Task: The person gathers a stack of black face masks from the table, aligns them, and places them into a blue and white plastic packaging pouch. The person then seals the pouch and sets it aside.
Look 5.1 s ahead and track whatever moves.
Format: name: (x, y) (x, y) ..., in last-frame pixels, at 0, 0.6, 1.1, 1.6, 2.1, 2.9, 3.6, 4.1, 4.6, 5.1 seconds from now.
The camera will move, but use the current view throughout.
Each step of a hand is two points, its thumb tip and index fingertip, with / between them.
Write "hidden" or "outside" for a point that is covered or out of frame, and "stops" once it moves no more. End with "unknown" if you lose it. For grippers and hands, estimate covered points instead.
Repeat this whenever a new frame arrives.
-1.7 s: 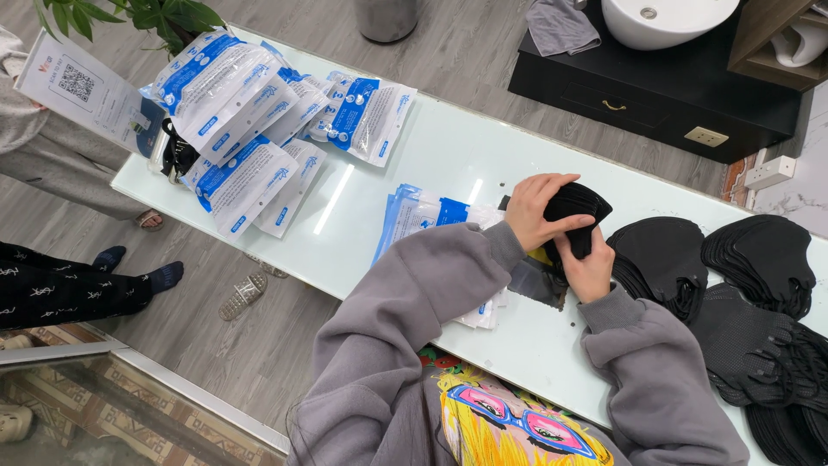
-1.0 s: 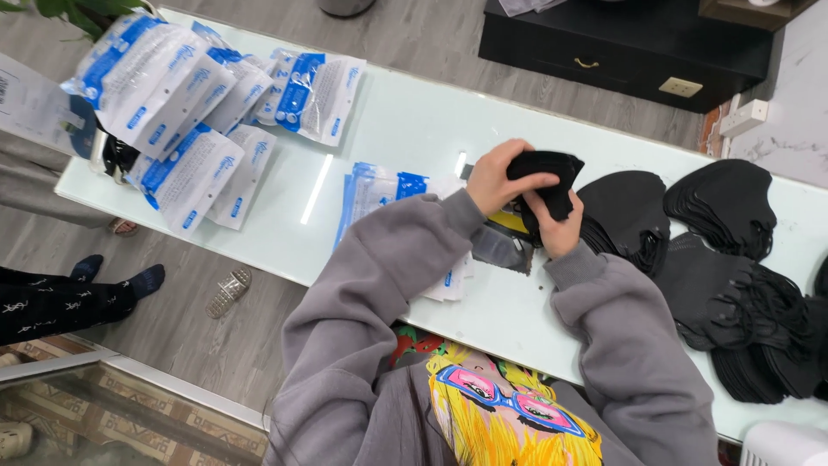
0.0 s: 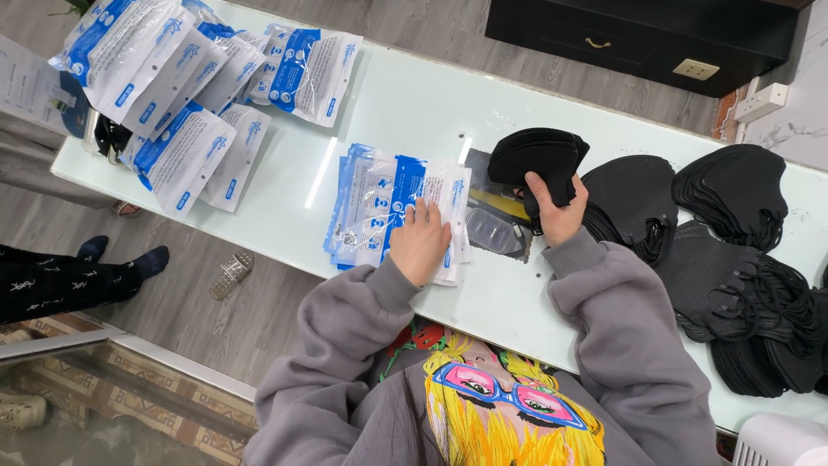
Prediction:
stack of black face masks: (541, 159) (538, 159) (539, 156) (597, 153) (577, 145) (567, 155) (564, 158) (559, 159) (557, 163) (551, 169)
blue and white plastic pouch: (405, 211) (406, 211) (397, 173) (459, 117) (487, 114) (492, 106) (497, 117) (491, 118) (500, 113) (495, 122)
left hand: (449, 224)/(432, 206) (438, 228)/(434, 210) (408, 202)/(418, 192) (478, 138)/(489, 121) (512, 139)/(516, 123) (532, 141)/(532, 122) (529, 147)/(534, 125) (540, 147)/(537, 126) (547, 130)/(544, 120) (548, 133)/(541, 134)
right hand: (529, 180)/(549, 153) (527, 176)/(543, 152) (529, 171)/(540, 155) (573, 172)/(614, 175) (555, 171)/(579, 150) (528, 165)/(549, 151) (539, 163)/(552, 158) (535, 170)/(539, 168) (537, 170)/(538, 160) (531, 179)/(534, 166)

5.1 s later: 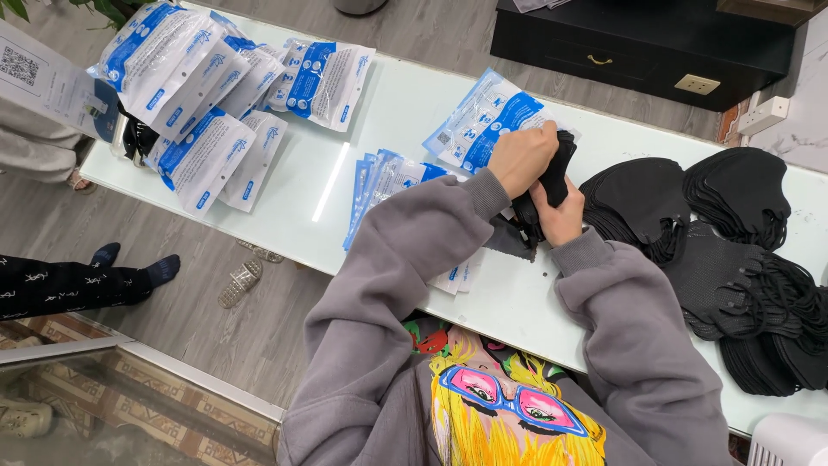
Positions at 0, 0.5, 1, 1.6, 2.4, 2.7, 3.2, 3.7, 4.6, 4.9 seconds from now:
stack of black face masks: (554, 173) (533, 221) (553, 185) hidden hidden hidden hidden hidden hidden hidden
blue and white plastic pouch: (499, 129) (524, 134) (540, 115) (555, 163) (558, 171) (543, 149) (554, 140) (612, 154) (572, 185) (572, 192)
left hand: (550, 138)/(544, 140) (561, 178)/(579, 157) (520, 172)/(518, 176) (547, 236)/(548, 225) (544, 173)/(539, 148) (527, 158)/(525, 141) (530, 158)/(526, 145) (515, 148)/(503, 97) (563, 149)/(556, 174) (558, 144)/(578, 147)
right hand: (534, 182)/(537, 171) (535, 182)/(541, 180) (547, 165)/(547, 169) (561, 168)/(556, 167) (584, 162)/(577, 146) (592, 161)/(585, 139) (585, 154)/(567, 157) (653, 153)/(650, 152) (601, 177)/(601, 158) (591, 186)/(600, 183)

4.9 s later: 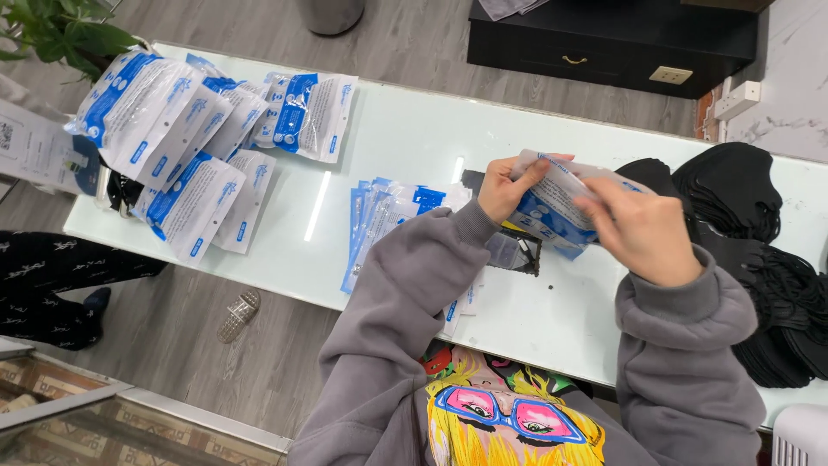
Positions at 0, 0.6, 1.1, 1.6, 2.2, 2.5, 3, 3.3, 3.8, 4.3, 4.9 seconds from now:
blue and white plastic pouch: (567, 207) (567, 204) (569, 215) (565, 196) (562, 195) (563, 193) (565, 191) (566, 189) (573, 201) (578, 205) (571, 203)
left hand: (548, 162)/(567, 162) (545, 160)/(547, 176) (563, 187)/(571, 180) (546, 164)/(552, 165) (532, 152)/(534, 162) (532, 153)/(536, 156) (530, 154)/(536, 154) (532, 153)/(538, 153) (547, 169)/(550, 166) (561, 186)/(567, 176) (565, 187)/(564, 183)
right hand: (585, 200)/(593, 195) (596, 212)/(597, 198) (610, 195)/(593, 187) (620, 185)/(629, 180) (632, 174)/(637, 177) (633, 171)/(639, 179) (638, 168)/(647, 184) (645, 163)/(652, 171) (645, 168)/(649, 174) (635, 172)/(634, 182) (609, 181)/(614, 185)

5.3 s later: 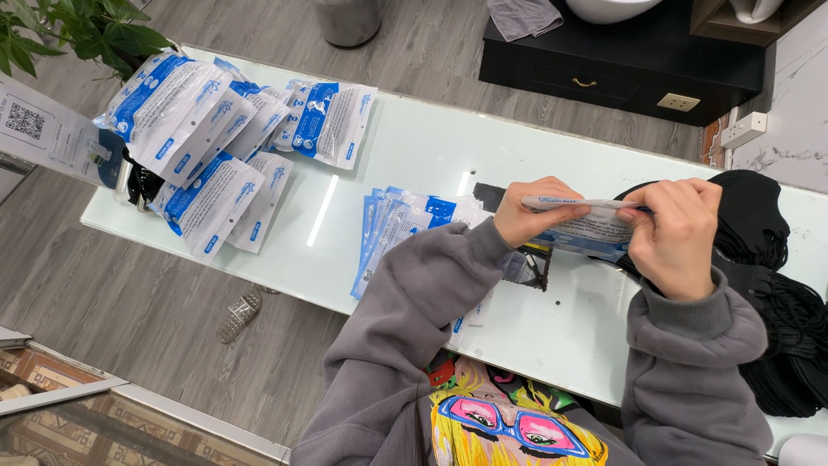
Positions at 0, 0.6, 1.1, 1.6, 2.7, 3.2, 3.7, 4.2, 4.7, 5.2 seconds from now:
blue and white plastic pouch: (585, 227) (587, 232) (581, 221) (582, 217) (578, 221) (577, 218) (574, 223) (581, 226) (599, 231) (613, 227)
left hand: (583, 211)/(585, 205) (587, 217)/(592, 210) (566, 195)/(570, 195) (556, 189)/(563, 187) (560, 190)/(567, 187) (557, 187)/(560, 190) (557, 186)/(564, 189) (564, 194)/(570, 195) (590, 234)/(606, 191) (588, 234)/(598, 210)
right hand: (638, 201)/(630, 213) (643, 213)/(621, 221) (623, 203)/(620, 198) (624, 198)/(629, 189) (622, 203)/(622, 196) (619, 201)/(620, 196) (607, 216)/(618, 210) (614, 217)/(629, 200) (646, 211)/(644, 218) (665, 209)/(665, 215)

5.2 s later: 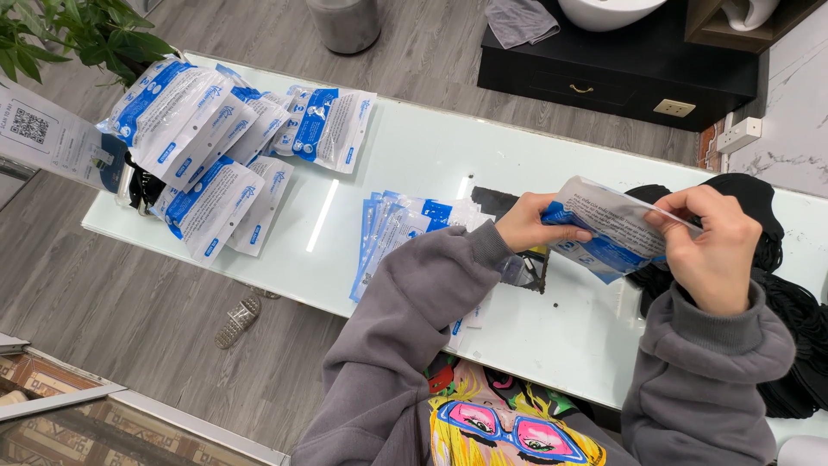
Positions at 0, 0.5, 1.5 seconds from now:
blue and white plastic pouch: (608, 229) (618, 218) (479, 87)
left hand: (584, 237)/(593, 213) (583, 226)/(592, 204) (453, 130)/(439, 77)
right hand: (659, 212)/(659, 217) (669, 216)/(678, 216) (565, 253)/(553, 236)

